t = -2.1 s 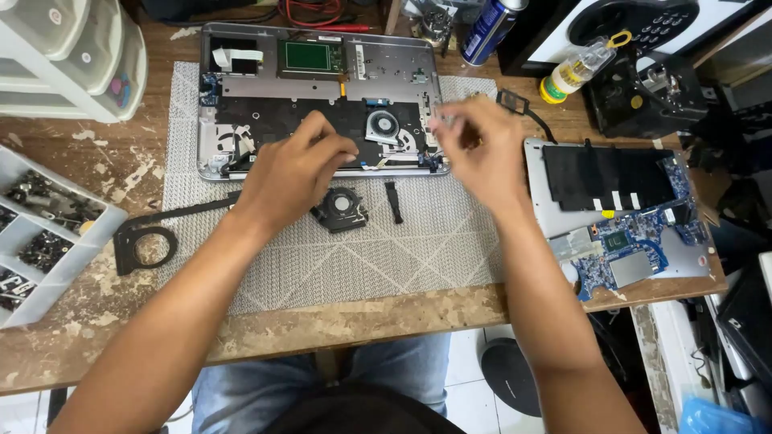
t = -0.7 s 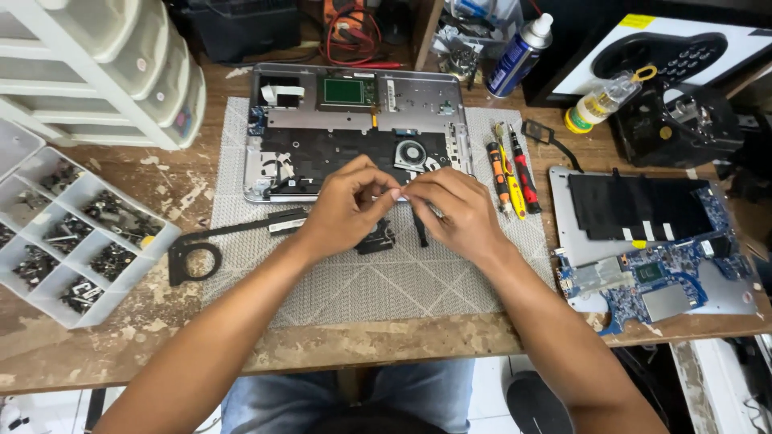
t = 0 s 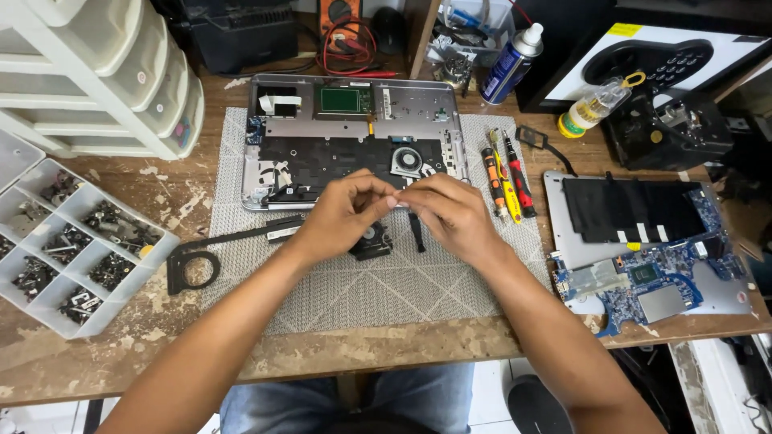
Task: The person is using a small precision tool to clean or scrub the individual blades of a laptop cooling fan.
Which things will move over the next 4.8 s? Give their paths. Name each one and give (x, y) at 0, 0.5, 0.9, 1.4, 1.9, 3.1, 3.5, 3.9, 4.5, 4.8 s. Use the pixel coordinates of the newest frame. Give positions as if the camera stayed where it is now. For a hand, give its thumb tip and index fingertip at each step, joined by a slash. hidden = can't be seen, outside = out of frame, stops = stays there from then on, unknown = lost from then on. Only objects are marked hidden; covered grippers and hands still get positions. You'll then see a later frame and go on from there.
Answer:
small laptop cooling fan: (369, 235) (369, 235) (369, 235) (369, 235) (369, 235) (369, 235) (366, 233) (368, 233) (368, 234) (393, 253)
black heat pipe with ring-shaped fan covers: (261, 231) (261, 231) (261, 231) (261, 231) (261, 231) (220, 236) (212, 242) (325, 235) (325, 234) (334, 232)
left hand: (395, 202)/(398, 201) (389, 203)/(401, 186) (379, 195)/(396, 181) (339, 162)/(346, 154) (329, 163)/(337, 156) (336, 240)/(343, 234) (331, 233)/(334, 231) (334, 243)/(339, 238) (329, 244)/(338, 239) (326, 236)/(335, 231)
right hand: (406, 197)/(397, 199) (411, 188)/(406, 188) (413, 182)/(408, 182) (404, 173)/(396, 173) (367, 174)/(368, 176) (381, 264)/(367, 214) (374, 235)/(369, 203) (382, 211)/(377, 202) (394, 243)/(384, 232) (415, 255)/(395, 242)

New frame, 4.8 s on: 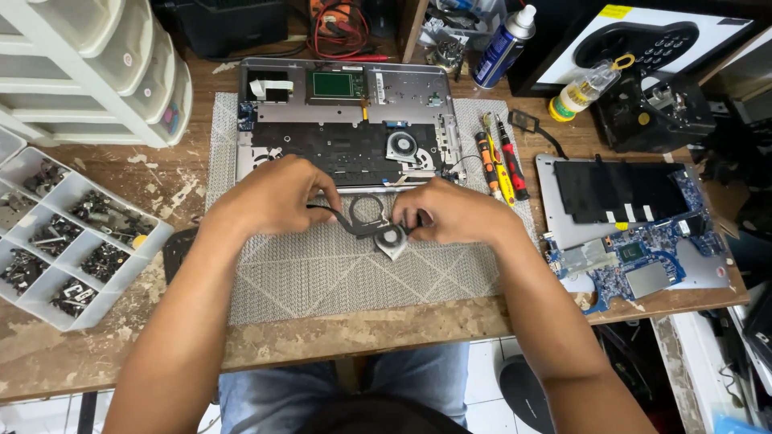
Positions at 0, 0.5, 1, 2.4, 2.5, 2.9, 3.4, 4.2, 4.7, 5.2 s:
small laptop cooling fan: (391, 237) (404, 257) (392, 230) (380, 171) (380, 172) (381, 173) (375, 168) (382, 168) (384, 171) (384, 175)
black heat pipe with ring-shaped fan covers: (335, 216) (336, 218) (336, 216) (261, 216) stops
small black cleaning brush: (418, 216) (418, 216) (418, 216) (418, 216) (418, 216) (418, 216) (418, 216) (410, 223) (433, 169) (422, 180)
left hand: (326, 221)/(335, 216) (331, 225)/(337, 222) (346, 216)/(359, 196) (385, 197)/(374, 145) (384, 198)/(374, 147) (391, 198)/(376, 146) (392, 194)/(373, 141) (390, 196)/(382, 138) (395, 203)/(381, 143) (399, 202)/(385, 146)
right hand: (414, 239)/(394, 226) (425, 253)/(407, 245) (408, 226)/(398, 226) (419, 200)/(471, 202) (406, 205)/(445, 202) (397, 214)/(406, 176) (419, 192)/(454, 195) (423, 230)/(416, 225) (420, 176)/(414, 170) (408, 182)/(402, 179)

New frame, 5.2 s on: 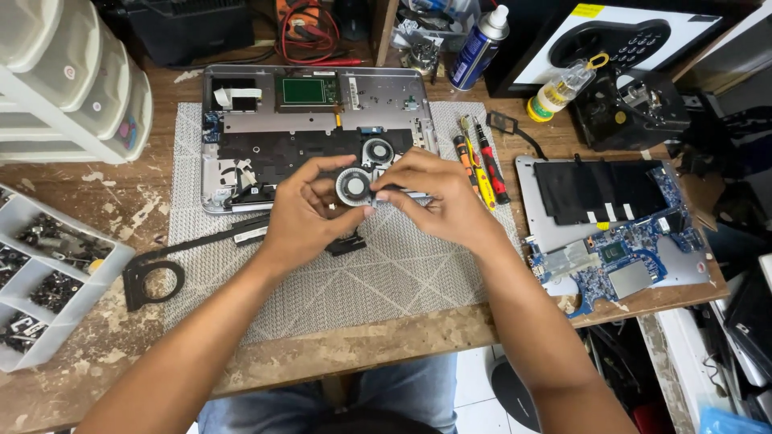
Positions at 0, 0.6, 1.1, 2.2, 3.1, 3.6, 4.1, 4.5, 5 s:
small laptop cooling fan: (355, 186) (354, 186) (352, 186) (364, 204) (350, 184) stops
small black cleaning brush: (392, 190) (400, 171) (380, 203) (387, 202) (398, 171) (394, 172) (393, 179) (391, 179) (386, 179)
left hand: (371, 214)/(354, 156) (370, 215)/(353, 154) (369, 212)/(351, 152) (374, 233)/(370, 178) (366, 206)/(345, 151) (371, 213)/(351, 155) stops
right hand: (378, 194)/(371, 190) (391, 171)/(387, 167) (370, 202)/(364, 202) (366, 191)/(360, 190) (390, 168)/(384, 167) (380, 168)/(377, 167) (384, 174)/(380, 175) (385, 174)/(381, 177) (380, 173)/(374, 174)

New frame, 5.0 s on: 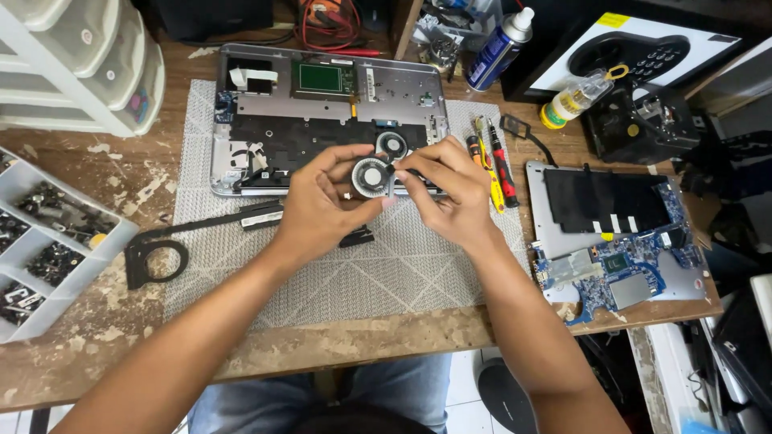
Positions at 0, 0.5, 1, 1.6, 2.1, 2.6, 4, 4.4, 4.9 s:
small laptop cooling fan: (372, 177) (376, 181) (378, 184) (382, 187) (388, 195) (381, 206) (368, 194) (368, 209) (368, 206)
small black cleaning brush: (411, 172) (409, 171) (407, 170) (410, 171) (412, 180) (409, 192) (422, 187) (389, 212) (386, 208)
left hand: (388, 204)/(371, 148) (394, 219)/(379, 151) (395, 223)/(382, 153) (397, 221)/(388, 155) (395, 212)/(407, 166) (361, 191)/(404, 210) (348, 169)/(403, 179) (350, 168)/(398, 208) (349, 167)/(394, 208)
right hand: (400, 166)/(394, 166) (397, 164)/(391, 165) (393, 166)/(389, 164) (392, 166)/(390, 162) (389, 174)/(387, 170) (384, 194)/(381, 190) (402, 183)/(395, 181) (391, 196)/(374, 206) (386, 194)/(373, 199)

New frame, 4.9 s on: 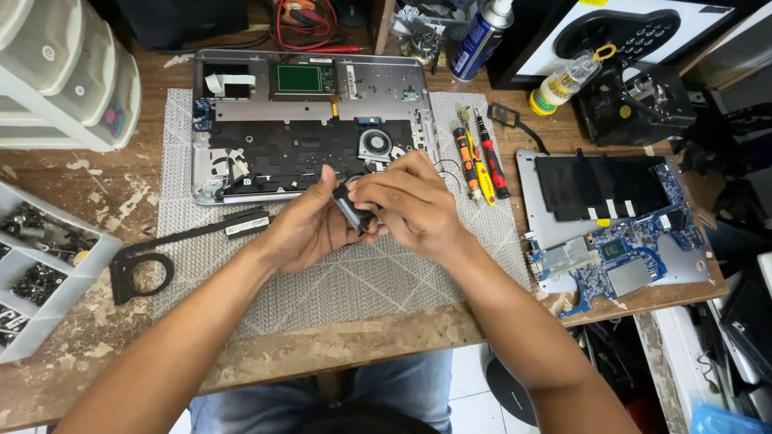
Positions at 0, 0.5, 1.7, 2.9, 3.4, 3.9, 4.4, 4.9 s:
small laptop cooling fan: (351, 206) (361, 204) (368, 189) (359, 181) (326, 152) (333, 162) (333, 163) (346, 174)
small black cleaning brush: (368, 207) (384, 197) (393, 176) (388, 172) (402, 161) (394, 173) (388, 175) (386, 164)
left hand: (327, 168)/(378, 207) (338, 182)/(386, 195) (380, 217)/(371, 151) (376, 214)/(360, 154) (331, 170)/(322, 124) (333, 174)/(327, 135) (334, 174)/(324, 138) (363, 203)/(342, 144)
right hand: (367, 193)/(353, 199) (364, 192)/(360, 189) (375, 170)/(368, 166) (373, 171)/(368, 168) (388, 160)/(383, 157) (381, 167)/(374, 164) (379, 167)/(370, 168) (370, 166)/(366, 160)

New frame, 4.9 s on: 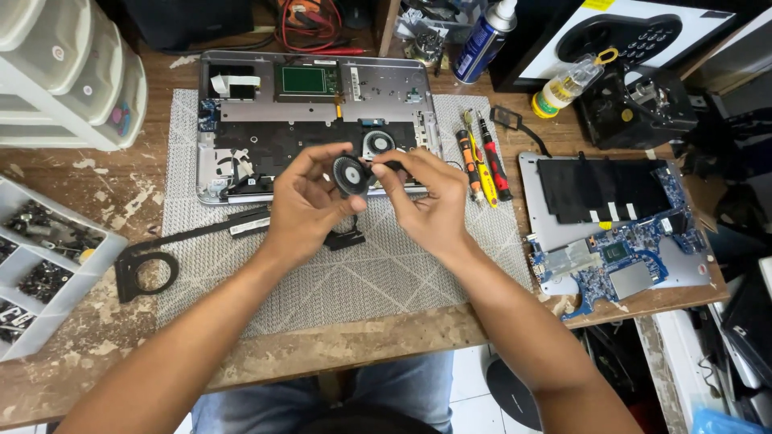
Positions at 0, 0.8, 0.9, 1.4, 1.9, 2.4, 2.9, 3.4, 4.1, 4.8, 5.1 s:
small laptop cooling fan: (351, 175) (366, 187) (366, 186) (368, 189) (367, 197) (362, 195) (357, 193) (365, 215) (368, 198) (363, 183) (347, 163)
small black cleaning brush: (391, 165) (398, 162) (397, 163) (392, 169) (386, 183) (387, 197) (419, 168) (387, 192) (394, 187) (390, 181) (402, 177)
left hand: (368, 204)/(347, 145) (383, 218)/(372, 161) (381, 214)/(373, 160) (363, 188)/(385, 171) (344, 187)/(382, 182) (336, 178)/(380, 186) (328, 173)/(386, 188) (342, 183)/(386, 214) (357, 196)/(388, 179) (373, 214)/(366, 153) (345, 184)/(347, 132)
right hand: (375, 167)/(371, 161) (381, 165)/(378, 156) (379, 164)/(376, 155) (374, 168)/(370, 160) (368, 180)/(360, 177) (365, 199)/(361, 199) (407, 165)/(397, 164) (368, 194)/(362, 193) (381, 179)/(376, 181) (378, 181)/(371, 179) (388, 177)/(381, 176)

